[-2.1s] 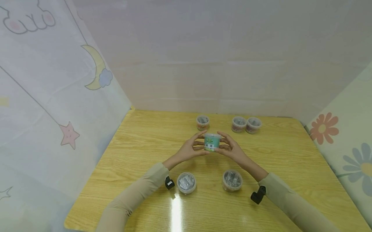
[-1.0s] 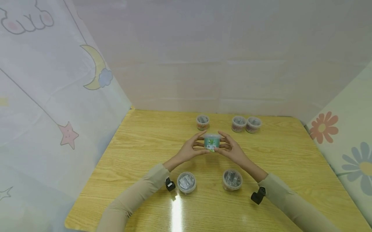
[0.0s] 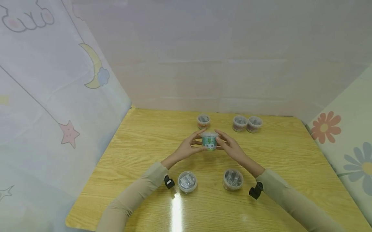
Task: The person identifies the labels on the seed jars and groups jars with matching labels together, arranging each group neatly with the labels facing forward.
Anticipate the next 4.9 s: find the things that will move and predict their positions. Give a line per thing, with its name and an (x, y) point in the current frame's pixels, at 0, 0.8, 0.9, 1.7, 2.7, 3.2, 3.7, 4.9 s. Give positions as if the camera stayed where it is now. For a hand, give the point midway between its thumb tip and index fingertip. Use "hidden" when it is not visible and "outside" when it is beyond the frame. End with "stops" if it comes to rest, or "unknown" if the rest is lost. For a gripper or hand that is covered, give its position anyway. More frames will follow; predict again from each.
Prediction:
seed jar with green label: (209, 141) (203, 136) (203, 136) (199, 133) (195, 129) (193, 128) (191, 128) (185, 126)
left hand: (209, 139) (204, 131) (203, 131) (198, 129) (194, 127) (193, 126) (191, 126) (185, 124)
right hand: (220, 134) (214, 132) (213, 132) (209, 129) (204, 126) (201, 126) (199, 126) (194, 125)

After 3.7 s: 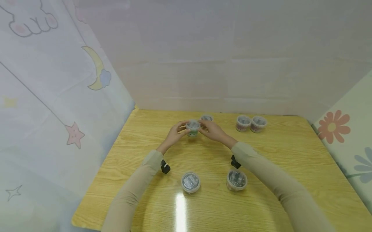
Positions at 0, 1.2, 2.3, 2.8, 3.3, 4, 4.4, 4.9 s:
seed jar with green label: (193, 128) (187, 126) (184, 122) (183, 122) (184, 122) (186, 121) stops
left hand: (193, 126) (188, 124) (183, 121) (183, 120) (185, 119) (186, 119) (187, 119) (189, 119)
right hand: (202, 126) (196, 125) (193, 125) (192, 125) (192, 125) (193, 126) stops

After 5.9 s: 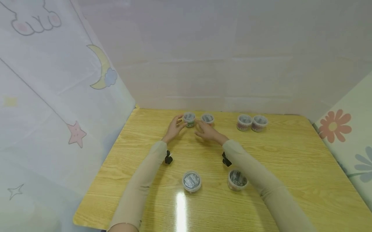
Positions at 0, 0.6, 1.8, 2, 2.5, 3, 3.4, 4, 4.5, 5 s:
left hand: (188, 119) (189, 119) (189, 122) (190, 123) (194, 125) (197, 128) (200, 130) (202, 133) (204, 135) (209, 136)
right hand: (198, 126) (201, 127) (202, 130) (202, 130) (205, 132) (208, 132) (211, 134) (214, 135) (218, 137) (218, 139)

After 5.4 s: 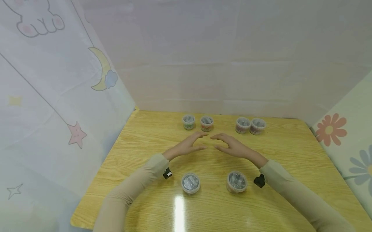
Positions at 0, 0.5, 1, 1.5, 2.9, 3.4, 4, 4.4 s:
left hand: (211, 141) (214, 143) (215, 144) (217, 148) (223, 157) (226, 162) (229, 168) (231, 172)
right hand: (217, 143) (218, 145) (220, 146) (222, 147) (228, 154) (230, 158) (233, 164) (237, 170)

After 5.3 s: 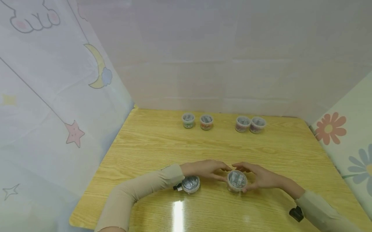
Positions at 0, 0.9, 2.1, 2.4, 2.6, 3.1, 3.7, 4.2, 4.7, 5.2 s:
seed jar with red label: (237, 181) (234, 176) (225, 164) (223, 161) (222, 159) (221, 157) (218, 152) (217, 149) stops
left hand: (233, 177) (232, 175) (227, 163) (225, 160) (224, 159) (222, 155) (220, 151) (218, 147) stops
right hand: (242, 178) (239, 175) (232, 163) (230, 159) (230, 158) (228, 154) (226, 148) (224, 148) (225, 146) (226, 144)

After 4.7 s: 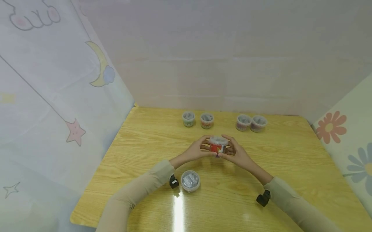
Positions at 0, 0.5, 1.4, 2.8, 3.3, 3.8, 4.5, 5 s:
left hand: (219, 145) (218, 144) (217, 141) (216, 139) (216, 138) (216, 138) (214, 135) (215, 136)
right hand: (225, 145) (226, 143) (225, 141) (224, 139) (225, 139) (224, 139) (226, 137) (227, 137)

